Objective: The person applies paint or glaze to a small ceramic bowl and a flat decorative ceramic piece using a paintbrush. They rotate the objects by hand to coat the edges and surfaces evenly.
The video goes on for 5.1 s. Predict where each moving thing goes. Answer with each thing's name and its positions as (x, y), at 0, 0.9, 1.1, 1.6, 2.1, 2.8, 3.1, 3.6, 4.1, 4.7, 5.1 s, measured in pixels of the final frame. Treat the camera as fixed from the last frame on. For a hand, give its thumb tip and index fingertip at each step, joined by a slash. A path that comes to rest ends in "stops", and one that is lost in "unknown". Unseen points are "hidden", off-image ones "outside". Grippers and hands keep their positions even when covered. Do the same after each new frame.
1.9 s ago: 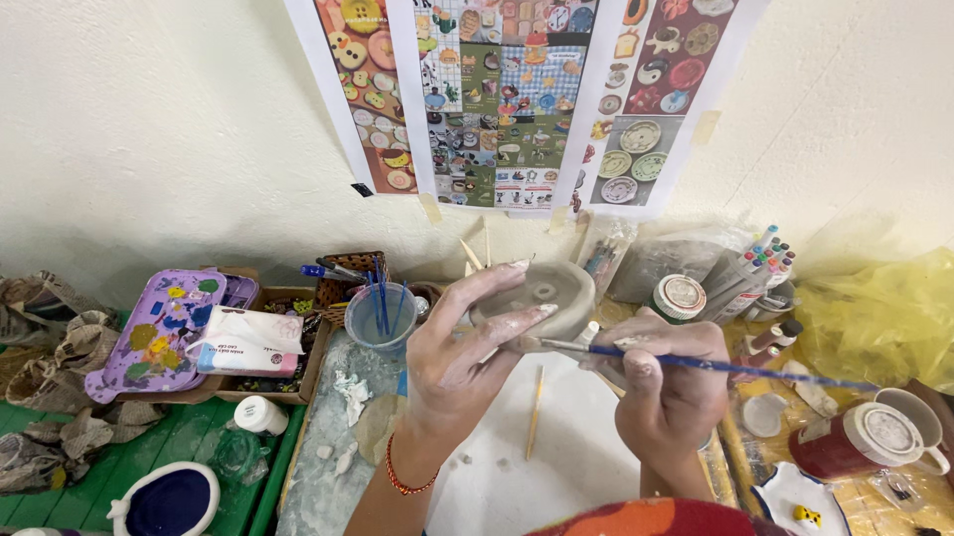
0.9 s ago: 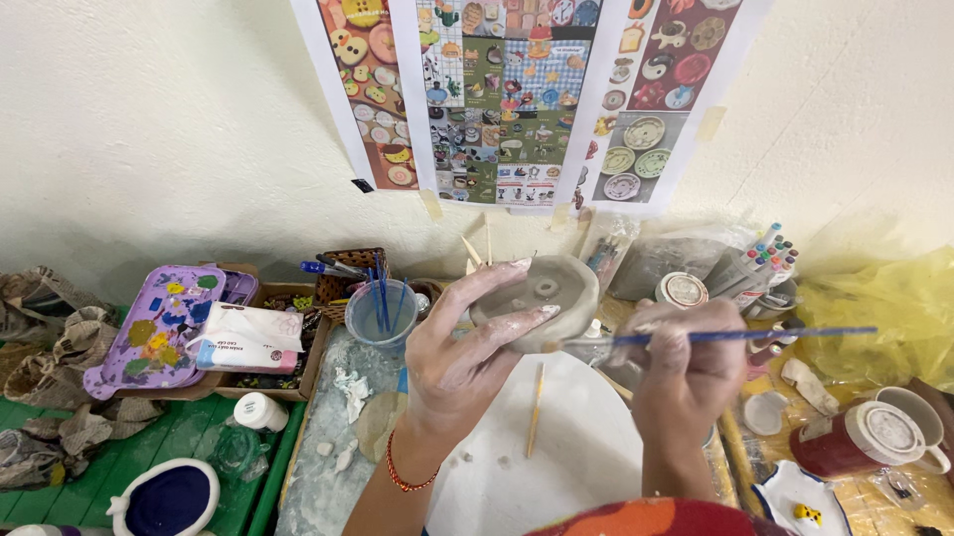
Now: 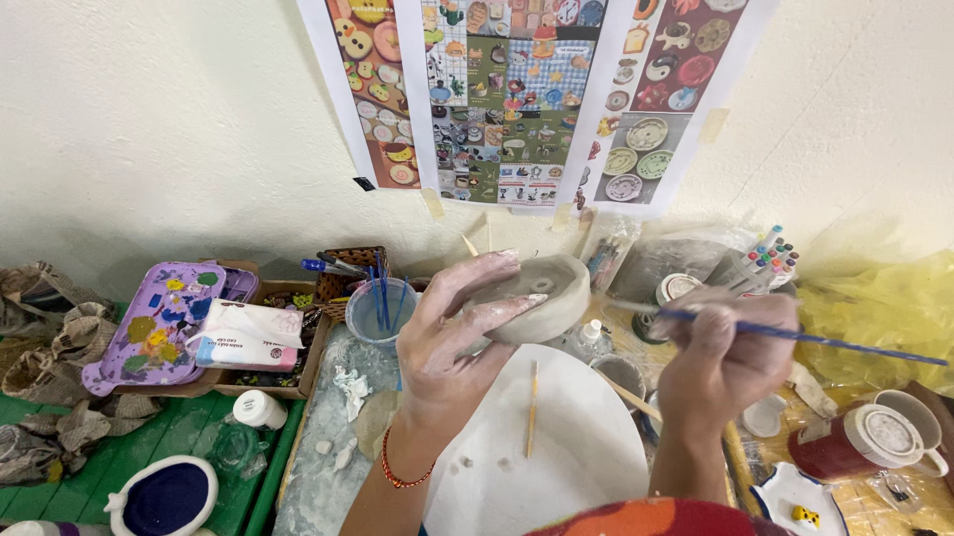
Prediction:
small grey clay bowl: (531, 298) (528, 294) (530, 295) (539, 303) (542, 307) stops
blue-handled paintbrush: (775, 332) (791, 333) (746, 348) (755, 329) (715, 361) (781, 357) (737, 362) (734, 359) (738, 352) (765, 346) (790, 406)
left hand: (514, 338)/(526, 296) (517, 335)/(518, 289) (524, 328)/(527, 296) (535, 343)/(542, 303) (534, 339)/(546, 310) (535, 344)/(540, 313) (520, 338)/(543, 315) (541, 343)/(550, 330) (552, 349)/(560, 343) (547, 338)/(562, 332) (543, 338)/(559, 332)
right hand: (726, 309)/(720, 308) (766, 312)/(754, 313) (716, 334)/(709, 324) (718, 311)/(717, 310) (666, 351)/(682, 340) (742, 323)/(766, 320) (709, 342)/(714, 345) (691, 340)/(707, 344) (704, 331)/(711, 352) (729, 318)/(729, 331) (755, 360)/(767, 381)

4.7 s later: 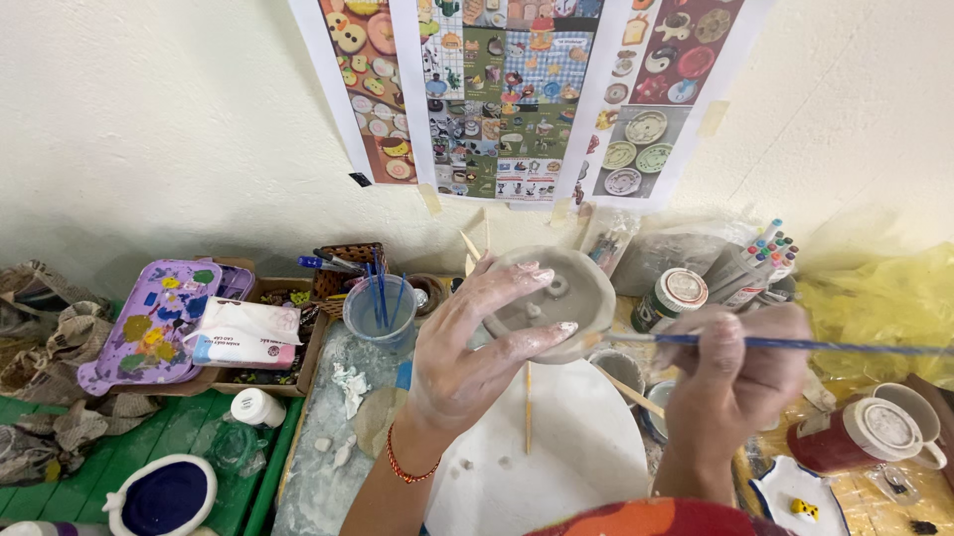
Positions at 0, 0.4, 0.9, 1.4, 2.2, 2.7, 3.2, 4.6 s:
small grey clay bowl: (549, 305) (550, 304) (554, 308) (551, 321) (565, 324) (568, 329) (551, 313) (532, 290)
blue-handled paintbrush: (768, 342) (792, 403) (827, 349) (684, 351) (687, 356) (706, 363) (828, 375) (669, 418)
left hand: (548, 333)/(564, 327) (544, 333)/(561, 327) (545, 337)/(543, 310) (540, 357)/(527, 320) (543, 348)/(545, 317) (552, 357)/(547, 320) (545, 342)/(540, 312) (533, 320)/(527, 290)
right hand: (732, 315)/(732, 328) (758, 357)/(769, 378) (815, 307)/(805, 318) (588, 347)/(658, 338) (589, 361)/(666, 354) (610, 354)/(685, 360) (798, 359)/(750, 346) (653, 401)/(679, 387)

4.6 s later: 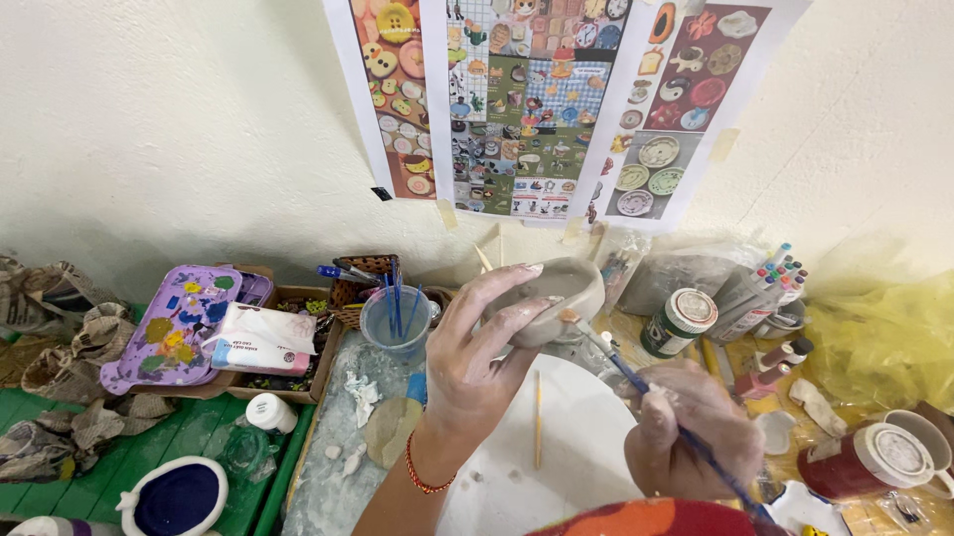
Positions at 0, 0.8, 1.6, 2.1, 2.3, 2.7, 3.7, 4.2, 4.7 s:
blue-handled paintbrush: (678, 427) (679, 418) (747, 396) (758, 384) (795, 394) (697, 395) (658, 429) (715, 431) (764, 408)
left hand: (545, 330)/(542, 300) (531, 323)/(533, 293) (535, 325)/(545, 288) (536, 331)/(549, 293) (536, 329)/(549, 291) (530, 322)/(533, 280) (526, 332)/(532, 289) (533, 329)/(537, 293) (540, 326)/(539, 295)
right hand: (663, 410)/(687, 397) (650, 381)/(667, 385) (713, 398)/(734, 414) (727, 372)/(732, 390) (773, 369)/(756, 361) (654, 358)/(645, 347) (598, 400)/(614, 373) (664, 415)/(667, 386) (725, 378)/(719, 359)

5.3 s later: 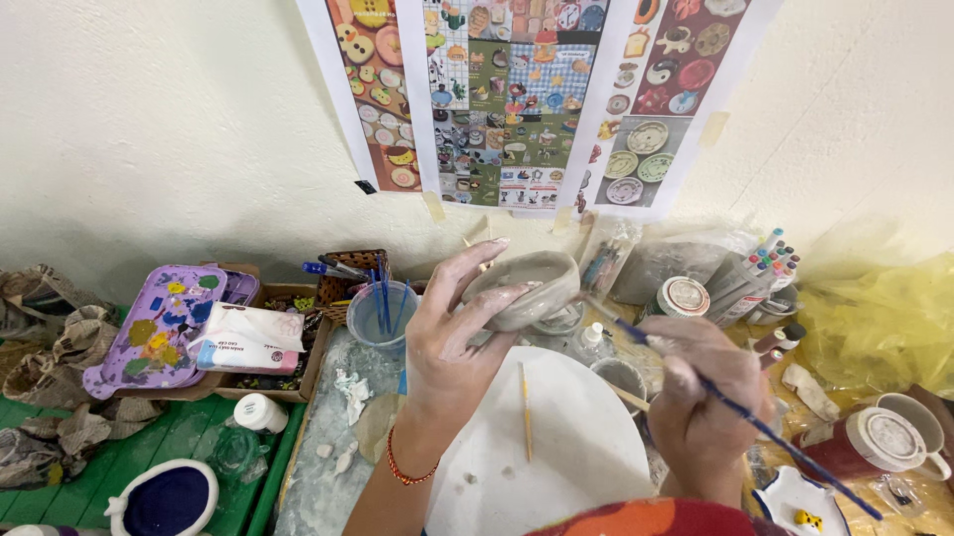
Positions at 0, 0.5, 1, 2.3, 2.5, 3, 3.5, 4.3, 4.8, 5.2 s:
small grey clay bowl: (523, 292) (531, 296) (539, 303) (531, 307) (534, 306) (533, 302) (542, 302) (529, 297) stops
blue-handled paintbrush: (723, 400) (698, 423) (745, 378) (785, 365) (784, 391) (786, 339) (783, 370) (785, 379) (707, 425) (782, 391)
left hand: (519, 318)/(521, 285) (534, 322)/(529, 290) (535, 332)/(529, 301) (531, 339)/(518, 304) (535, 339)/(522, 304) (533, 332)/(522, 298) (537, 331)/(534, 300) (530, 329)/(519, 302) (534, 329)/(531, 303) (528, 324)/(524, 298)
right hand: (674, 356)/(687, 350) (637, 397)/(652, 373) (723, 374)/(706, 354) (770, 354)/(761, 335) (818, 392)/(792, 365) (785, 319)/(754, 329) (752, 337)/(734, 328) (767, 343)/(742, 347) (670, 400)/(636, 368) (749, 357)/(736, 355)

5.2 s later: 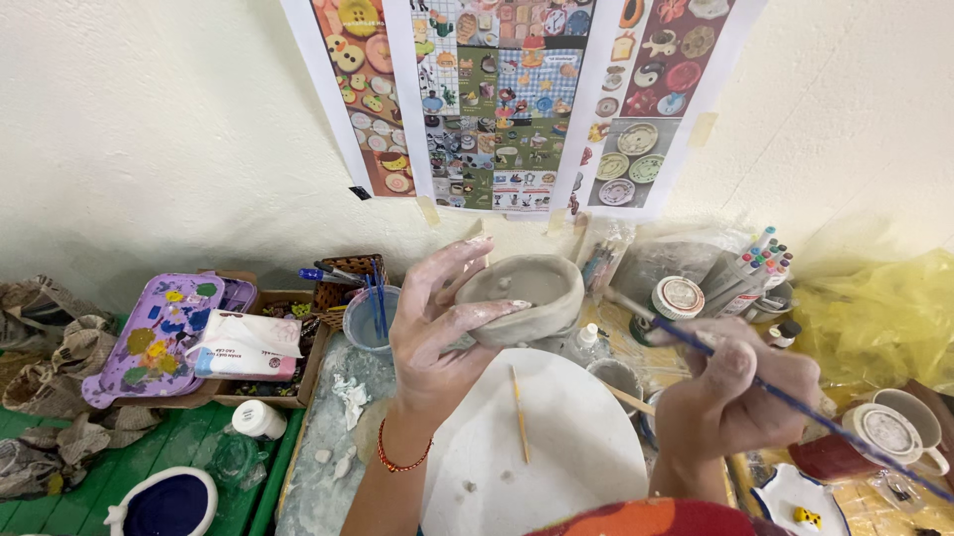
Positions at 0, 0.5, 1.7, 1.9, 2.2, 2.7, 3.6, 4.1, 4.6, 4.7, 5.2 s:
blue-handled paintbrush: (775, 392) (779, 354) (767, 316) (781, 354) (708, 352) (751, 388) (767, 365) (727, 358) (706, 353) (697, 340) (689, 351)
left hand: (521, 327)/(516, 303) (524, 335)/(509, 310) (525, 343)/(512, 317) (523, 335)/(513, 309) (528, 351)/(511, 320) (528, 343)/(518, 317) (514, 324)/(516, 292) (523, 333)/(528, 298) stops
right hand: (741, 359)/(728, 355) (767, 328)/(740, 327) (768, 295)/(742, 310) (781, 347)/(751, 341) (713, 357)/(695, 341) (736, 387)/(726, 354) (745, 358)/(731, 336) (688, 343)/(683, 330) (695, 345)/(683, 338) (684, 327)/(675, 325) (667, 335)/(664, 336)

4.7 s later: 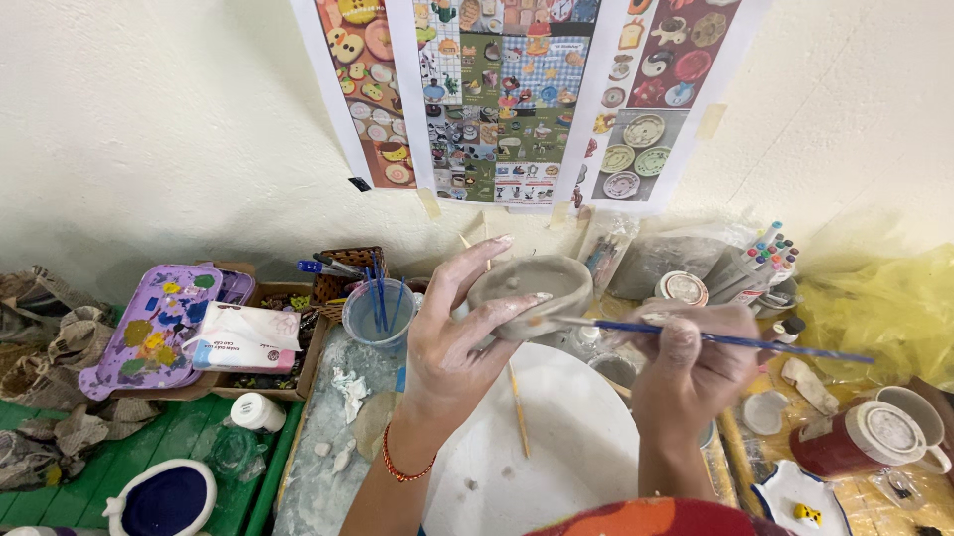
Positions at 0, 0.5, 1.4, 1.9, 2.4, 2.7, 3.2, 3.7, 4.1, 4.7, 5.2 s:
small grey clay bowl: (531, 296) (532, 297) (524, 288) (524, 290) (525, 288) (517, 283) (514, 289) (513, 286) (521, 290) (548, 332) (562, 339)
blue-handled paintbrush: (701, 337) (693, 348) (782, 381) (758, 369) (692, 436) (721, 411) (664, 396) (668, 419) (854, 398) (707, 351) (748, 364)
left hand: (526, 326)/(535, 293) (526, 327)/(537, 294) (519, 309)/(529, 314) (520, 305)/(529, 307) (515, 315)/(531, 305) (511, 305)/(520, 299) (514, 318)/(510, 295) (514, 318)/(504, 287) (512, 321)/(496, 293) (537, 365)/(515, 330) (539, 354)/(521, 341)
right hand: (688, 324)/(678, 322) (671, 331)/(667, 332) (772, 355)/(770, 357) (736, 353)/(736, 342) (663, 427)/(674, 390) (693, 389)/(709, 363) (632, 391)/(642, 362) (635, 411)/(638, 388) (854, 373)/(816, 327) (612, 349)/(676, 343) (593, 386)/(691, 405)

